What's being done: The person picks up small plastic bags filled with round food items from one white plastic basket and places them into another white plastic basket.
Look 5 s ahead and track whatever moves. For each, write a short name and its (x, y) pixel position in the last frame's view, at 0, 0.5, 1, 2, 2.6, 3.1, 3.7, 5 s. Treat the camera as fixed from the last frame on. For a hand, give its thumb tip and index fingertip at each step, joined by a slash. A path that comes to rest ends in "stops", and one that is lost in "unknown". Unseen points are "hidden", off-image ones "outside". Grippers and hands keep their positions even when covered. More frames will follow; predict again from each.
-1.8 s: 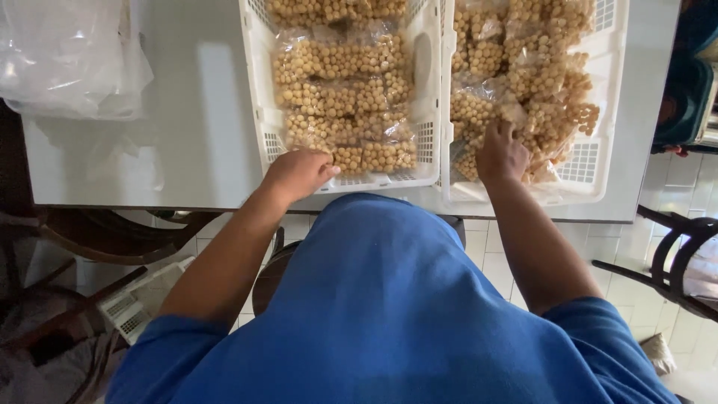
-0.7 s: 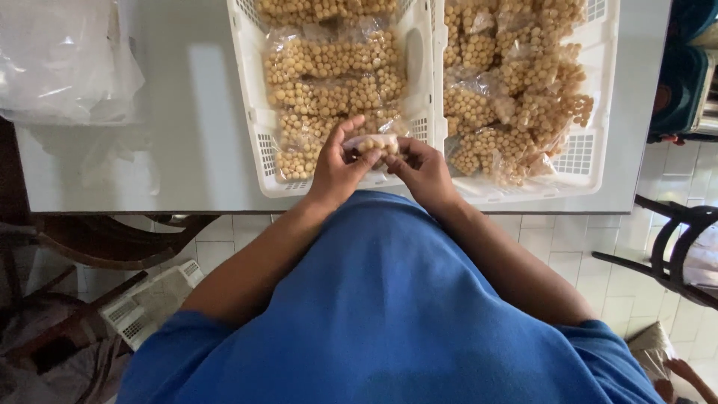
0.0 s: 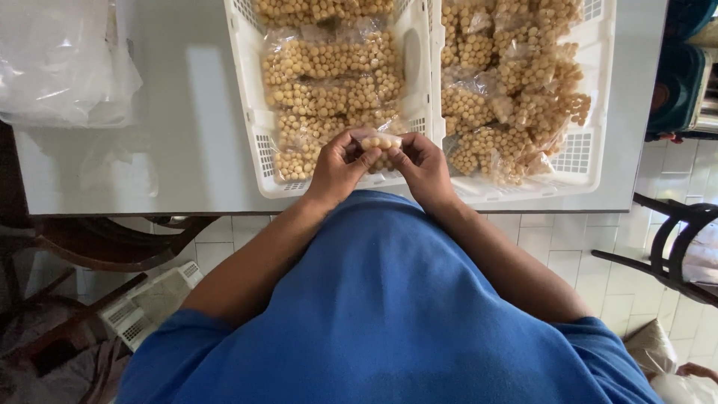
small clear bag of round snacks: (379, 145) (378, 141) (378, 134) (390, 122) (390, 111) stops
small clear bag of round snacks: hidden hidden hidden hidden hidden (459, 129) (430, 111) (366, 119)
left hand: (379, 148)/(376, 134) (381, 145)/(372, 137) (387, 149)/(378, 143) (389, 133)/(376, 139) (385, 129)/(381, 108) (369, 126)/(366, 113) (414, 139)/(404, 113) (365, 127)/(353, 95)
right hand: (389, 148)/(392, 147) (384, 150)/(389, 148) (390, 143)/(396, 136) (400, 143)/(407, 129) (449, 139)/(453, 128) (439, 150)/(438, 148) (448, 109)/(458, 100) (472, 112)/(469, 105)

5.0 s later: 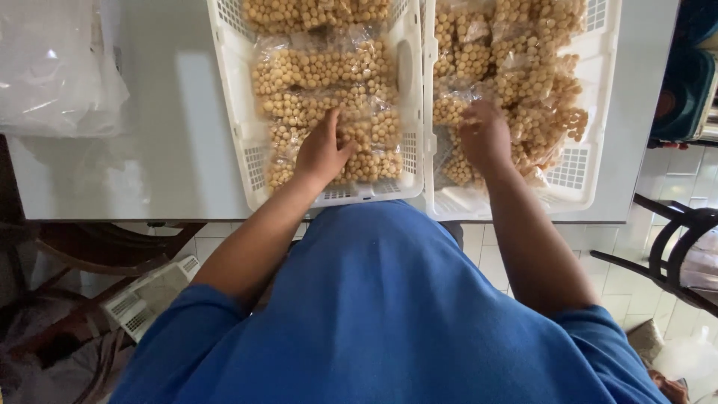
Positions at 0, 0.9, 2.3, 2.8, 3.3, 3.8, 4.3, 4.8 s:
small clear bag of round snacks: (452, 109) (461, 106) (372, 119) (328, 122) (321, 139) (314, 141) stops
small clear bag of round snacks: hidden hidden hidden hidden (451, 109) (452, 108) (459, 98) (384, 124)
left hand: (354, 143)/(342, 109) (366, 153)/(366, 137) (347, 133)/(344, 124) (323, 126)/(317, 115) (320, 143)/(304, 118) (301, 140)/(304, 128) (325, 138)/(326, 128) (397, 160)/(392, 160)
right hand: (464, 128)/(461, 119) (475, 108)/(489, 98) (379, 123)/(378, 118) (385, 124)/(388, 100) (464, 113)/(466, 102) (434, 153)/(435, 102) (467, 106)/(477, 105) (394, 140)/(399, 134)

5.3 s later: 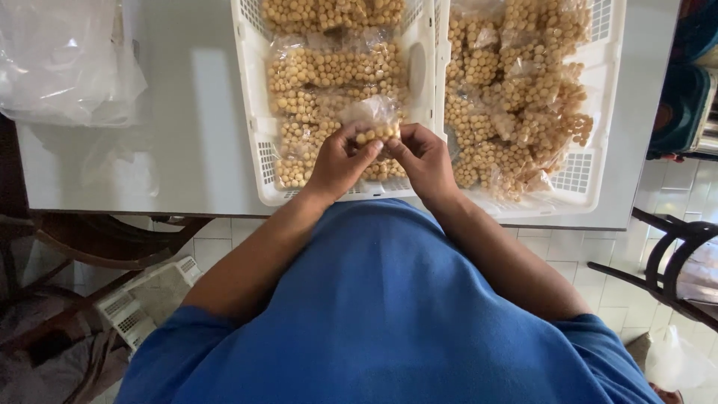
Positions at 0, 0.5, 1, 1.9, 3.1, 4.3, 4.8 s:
small clear bag of round snacks: (375, 126) (373, 129) (372, 129) (378, 130) (297, 115) (296, 133) (298, 137)
small clear bag of round snacks: hidden hidden hidden hidden hidden (479, 130) (476, 104)
left hand: (382, 143)/(378, 132) (379, 146)/(378, 139) (384, 144)/(380, 145) (387, 149)/(377, 150) (295, 114)/(288, 96) (315, 167)/(315, 144) (362, 151)/(364, 130)
right hand: (385, 141)/(386, 136) (382, 140)/(383, 140) (383, 139)/(381, 138) (390, 136)/(396, 132) (411, 119)/(402, 93) (462, 150)/(473, 135) (504, 104)/(494, 101)

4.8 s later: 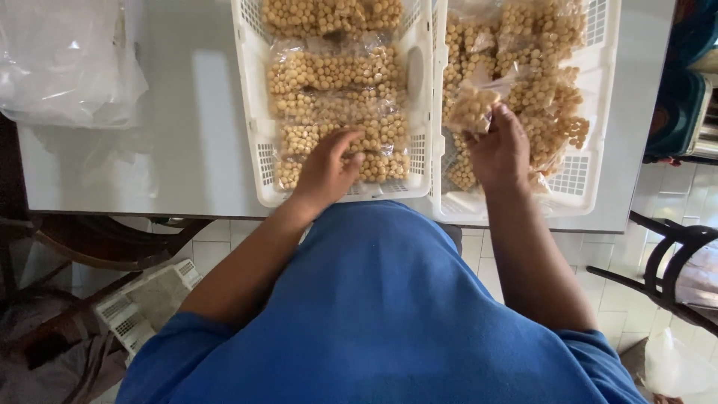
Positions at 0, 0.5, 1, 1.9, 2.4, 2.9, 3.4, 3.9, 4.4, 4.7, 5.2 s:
small clear bag of round snacks: (473, 107) (380, 154) (365, 151) (362, 114) (388, 89) (389, 96) stops
small clear bag of round snacks: hidden hidden hidden hidden hidden (532, 178) (466, 164) (396, 144) (389, 146) (379, 141) (384, 148)
left hand: (361, 152)/(363, 132) (377, 152)/(375, 144) (374, 157)/(362, 158) (370, 127)/(355, 130) (374, 92)/(377, 48) (379, 130)/(383, 99) (395, 160)/(390, 127) (405, 168)/(388, 169) (397, 160)/(385, 170) (389, 156)/(380, 159) (397, 168)/(397, 154)
right hand: (501, 106)/(491, 104) (391, 148)/(387, 144) (372, 157)/(378, 155) (416, 160)/(416, 149) (515, 172)/(516, 165) (486, 199)/(501, 183) (471, 161)/(470, 151) (391, 165)/(407, 129) (392, 161)/(404, 146) (393, 159)/(400, 143) (394, 154)/(399, 148)

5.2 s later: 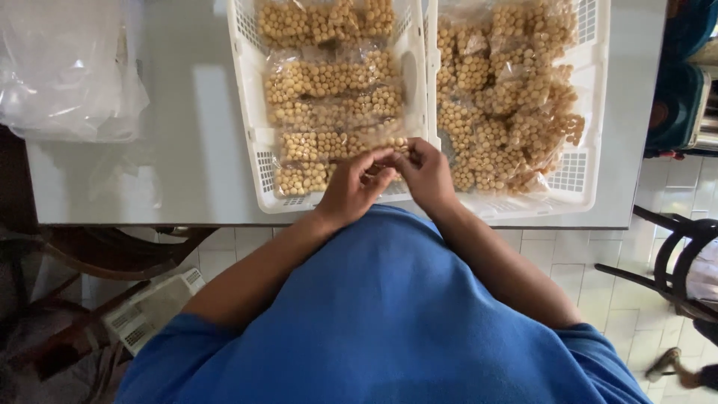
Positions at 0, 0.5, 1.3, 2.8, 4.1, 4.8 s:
small clear bag of round snacks: (381, 150) (377, 127) (363, 100) stops
small clear bag of round snacks: hidden hidden (534, 167) (382, 161) (372, 150) (322, 98)
left hand: (395, 169)/(395, 155) (369, 137)/(361, 128) (367, 135)/(367, 111) (385, 168)/(375, 156) (377, 155)/(366, 165) (323, 106)/(311, 94)
right hand: (393, 156)/(397, 150) (406, 149)/(409, 132) (520, 167)/(522, 159) (403, 161)/(412, 152) (379, 168)/(392, 166) (465, 135)/(464, 129)

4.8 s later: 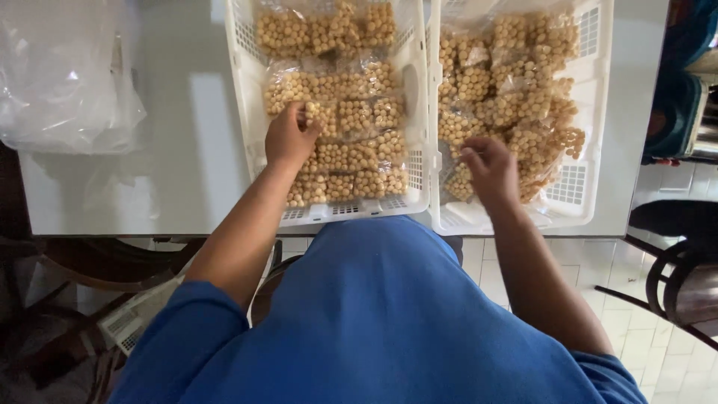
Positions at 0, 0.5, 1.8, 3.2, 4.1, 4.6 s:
small clear bag of round snacks: hidden (486, 173) (397, 170) (374, 175) (283, 114) (297, 125)
left hand: (319, 121)/(307, 109) (331, 130)/(322, 101) (403, 182)/(403, 172) (388, 181)/(374, 191) (283, 125)/(275, 104) (314, 147)/(303, 127)
right hand: (462, 151)/(462, 145) (469, 186)/(475, 170) (406, 185)/(401, 174) (381, 182)/(390, 181) (404, 174)/(404, 162) (524, 153)/(530, 145)

